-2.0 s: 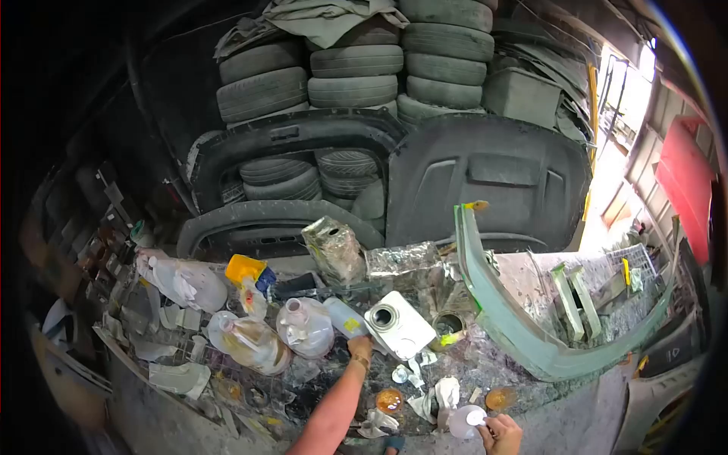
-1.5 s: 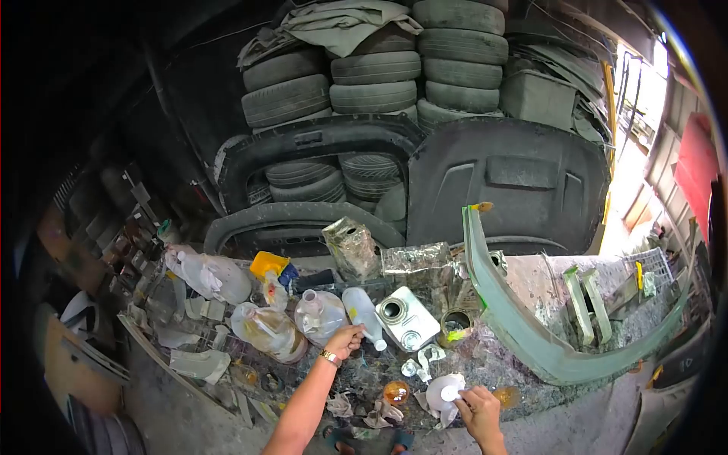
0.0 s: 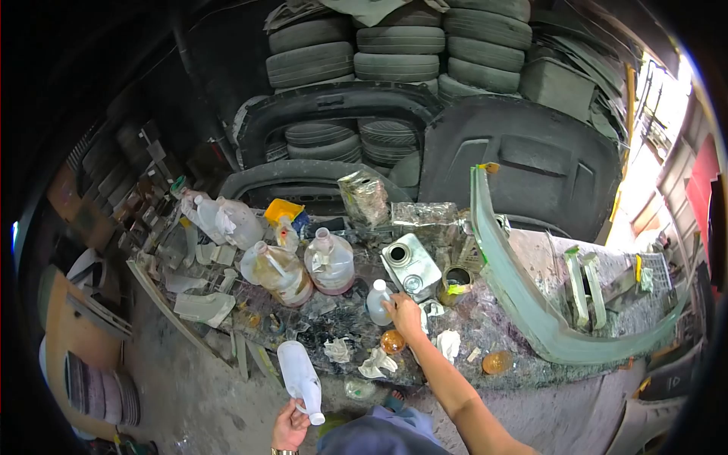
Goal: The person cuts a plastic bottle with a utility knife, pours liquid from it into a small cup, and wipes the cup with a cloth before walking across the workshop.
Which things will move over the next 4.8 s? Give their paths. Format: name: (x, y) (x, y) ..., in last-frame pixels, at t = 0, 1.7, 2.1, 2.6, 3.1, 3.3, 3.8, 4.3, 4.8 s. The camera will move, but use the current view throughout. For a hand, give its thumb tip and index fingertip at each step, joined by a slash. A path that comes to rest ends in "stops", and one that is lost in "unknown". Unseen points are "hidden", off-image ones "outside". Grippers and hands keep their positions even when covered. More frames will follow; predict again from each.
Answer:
translucent plastic bottle with yellow label: (299, 378) (333, 427) (359, 422) (351, 431) (351, 444) (349, 441) (430, 429) (486, 405) (499, 386)
small cup of amber resin: (497, 363) (500, 366) (499, 358) (473, 317) (459, 318) stops
white rag: (448, 345) (448, 345) (448, 345) (448, 345) (439, 363) (438, 358) (429, 351) stops
left hand: (290, 401)/(298, 405) (324, 451)/(328, 451) (352, 451)/(359, 445) outside/(361, 451) outside outside (415, 451)/(422, 452) (467, 426)/(459, 424) (480, 399)/(474, 399)
right hand: (385, 304)/(392, 299) (503, 357)/(503, 350) (485, 364)/(485, 356) (474, 336)/(469, 318) (447, 348)/(437, 334) (446, 364)/(442, 358) (475, 419)/(471, 409) (573, 427)/(574, 418) (647, 317)/(646, 311)

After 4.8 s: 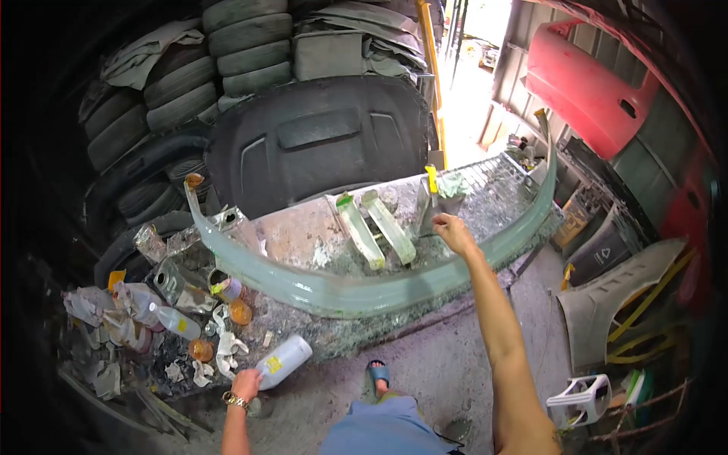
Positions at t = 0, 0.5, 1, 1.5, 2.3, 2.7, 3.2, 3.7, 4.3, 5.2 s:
translucent plastic bottle with yellow label: (281, 362) (285, 343) (292, 336) (284, 336) (274, 345) (276, 346) (281, 346) (279, 343) stops
yellow utility knife: (432, 180) (432, 180) (430, 156) (443, 161) (321, 353) (322, 358) (326, 352) (315, 348) (299, 348) (295, 351)
left hand: (262, 379)/(258, 380) (267, 348)/(267, 346) (285, 338)/(282, 335) (264, 333)/(263, 332) (255, 350)/(256, 343) (257, 353)/(257, 343) (264, 351)/(259, 343) (263, 348)/(260, 346) (266, 352)/(258, 355) (269, 355)/(263, 356)
right hand: (435, 226)/(433, 220) (431, 176)/(432, 164) (428, 160)/(430, 148) (458, 147)/(460, 142) (327, 359)/(324, 351) (318, 355)/(324, 364) (329, 356)/(329, 360) (315, 353)/(319, 351) (299, 352)/(306, 350) (296, 356)/(303, 355)

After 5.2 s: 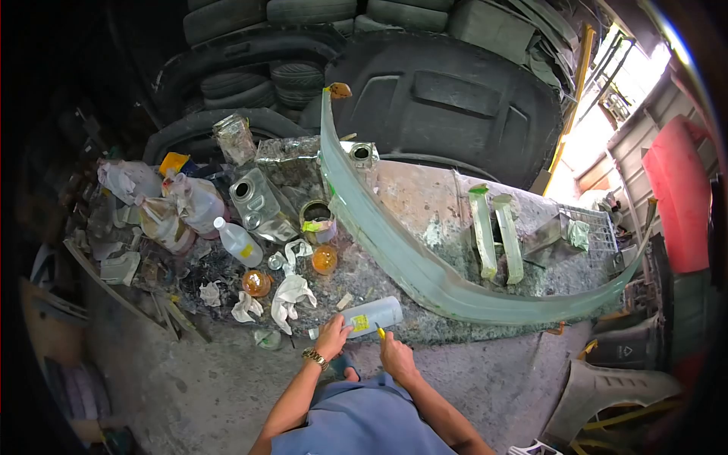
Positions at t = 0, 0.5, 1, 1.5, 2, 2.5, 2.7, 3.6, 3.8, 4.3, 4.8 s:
left hand: (351, 328)/(343, 326) (349, 330)/(343, 326) (350, 329)/(343, 327) (353, 339)/(348, 336) (354, 326)/(344, 308) stops

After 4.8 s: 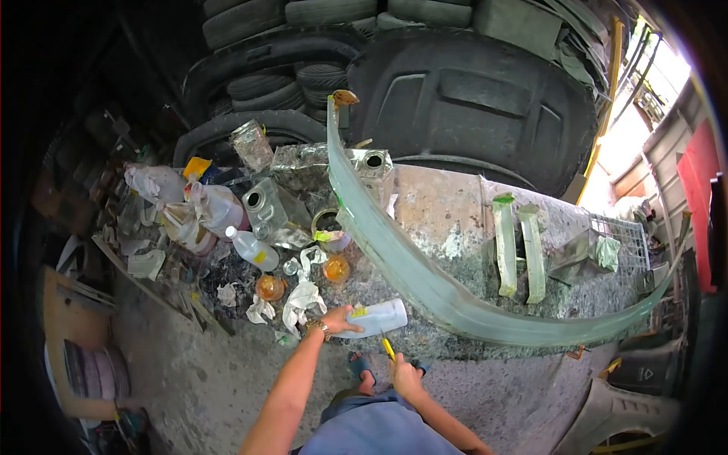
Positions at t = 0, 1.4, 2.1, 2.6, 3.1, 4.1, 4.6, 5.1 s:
translucent plastic bottle with yellow label: (370, 320) (390, 331) (388, 329) (385, 324) (391, 317) (383, 316) (380, 310) (375, 307)
yellow utility knife: (389, 349) (418, 347) (421, 353) (404, 349) (413, 329) (400, 336) (403, 330) (397, 337)
left hand: (363, 333)/(353, 315) (382, 316)/(379, 313) (382, 313)/(375, 313) (372, 312)/(366, 311) (388, 331)/(378, 312) (382, 329)/(368, 320) (376, 312)/(365, 315) (371, 308)/(363, 310)
right hand: (389, 364)/(398, 362) (419, 356)/(418, 350) (422, 360)/(419, 353) (404, 357)/(404, 350) (414, 336)/(413, 328) (402, 343)/(402, 335) (404, 336)/(405, 328) (396, 344)/(398, 337)

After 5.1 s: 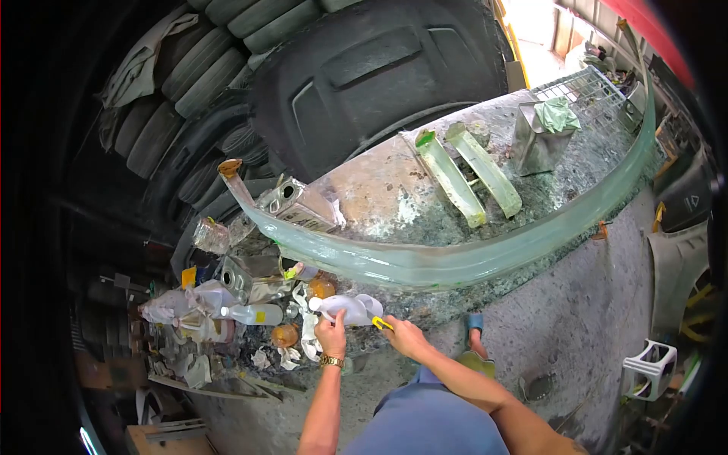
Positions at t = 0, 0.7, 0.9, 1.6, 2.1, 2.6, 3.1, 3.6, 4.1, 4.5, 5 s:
translucent plastic bottle with yellow label: (347, 309) (335, 300) (342, 303) (342, 308) (346, 307) (334, 309) (340, 309) (340, 311) (342, 315) stops
yellow utility knife: (382, 324) (372, 311) (377, 319) (377, 336) (375, 339) (379, 338) (373, 334) (379, 342) (375, 339) (382, 342) (381, 343)
left hand: (342, 312)/(339, 317) (325, 293)/(323, 303) (334, 297)/(331, 303) (334, 303)/(334, 314) (336, 300)/(337, 310) (316, 304)/(321, 312) (323, 302)/(326, 310) (325, 302)/(328, 311) stops
right hand: (384, 332)/(384, 324) (375, 316)/(374, 311) (379, 325)/(380, 317) (377, 339)/(376, 333) (377, 344)/(378, 336) (381, 345)/(380, 336) (376, 341)/(375, 332) (381, 346)/(379, 338) (377, 342)/(374, 335) (385, 346)/(379, 339) (384, 344)/(378, 338)

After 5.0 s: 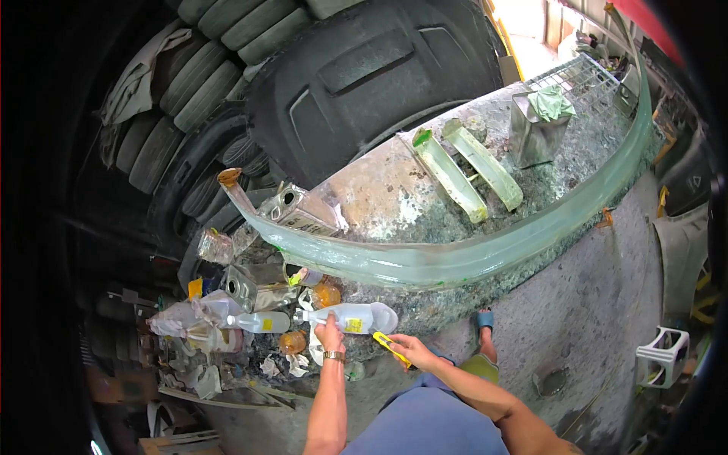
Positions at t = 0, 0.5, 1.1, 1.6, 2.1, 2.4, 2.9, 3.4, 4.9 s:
translucent plastic bottle with yellow label: (350, 318) (353, 319) (348, 319) (348, 336) (351, 343) (350, 341) (344, 337) (339, 335) (329, 333)
yellow utility knife: (388, 345) (391, 343) (397, 340) (405, 332) (395, 334) (390, 327) (375, 326) (375, 325) (356, 328)
left hand: (331, 311)/(333, 320) (335, 312)/(339, 319) (330, 318)/(333, 325) (331, 347)/(326, 338) (339, 353)/(340, 347) (335, 348)/(338, 341) (325, 342)/(328, 335) (320, 335)/(323, 331) (308, 339)/(307, 334)
right hand: (391, 345)/(384, 340) (392, 343)/(387, 338) (403, 345)/(396, 338) (415, 342)/(412, 330) (411, 343)/(403, 331) (406, 335)/(396, 321) (392, 326)/(379, 321) (391, 331)/(385, 322) (370, 331)/(368, 325)

